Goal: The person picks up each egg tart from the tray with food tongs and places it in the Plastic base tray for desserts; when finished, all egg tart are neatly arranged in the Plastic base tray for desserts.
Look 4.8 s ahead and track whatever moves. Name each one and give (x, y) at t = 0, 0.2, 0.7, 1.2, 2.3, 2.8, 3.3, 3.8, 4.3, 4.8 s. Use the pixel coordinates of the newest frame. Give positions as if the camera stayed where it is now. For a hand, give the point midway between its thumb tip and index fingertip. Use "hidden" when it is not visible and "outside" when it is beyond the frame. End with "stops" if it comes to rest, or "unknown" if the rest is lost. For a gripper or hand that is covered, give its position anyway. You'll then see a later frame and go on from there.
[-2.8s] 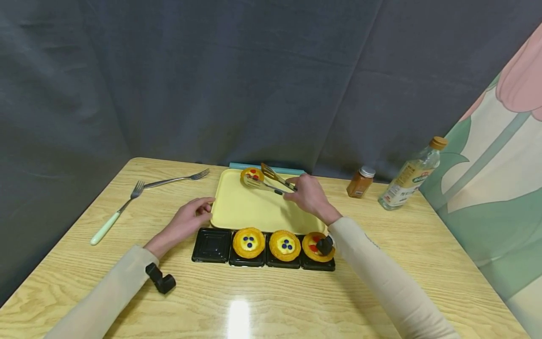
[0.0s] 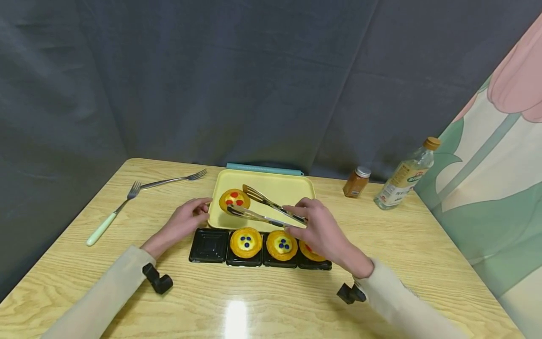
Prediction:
metal food tongs: (275, 215) (273, 220) (264, 238) (258, 245) (269, 239) (307, 219) (341, 218) (357, 222) (367, 220) (366, 218)
egg tart with red berries: (235, 202) (230, 206) (217, 227) (211, 238) stops
right hand: (290, 219) (288, 225) (279, 241) (272, 247) (282, 243) (318, 222) (352, 223) (371, 226) (380, 224) (380, 222)

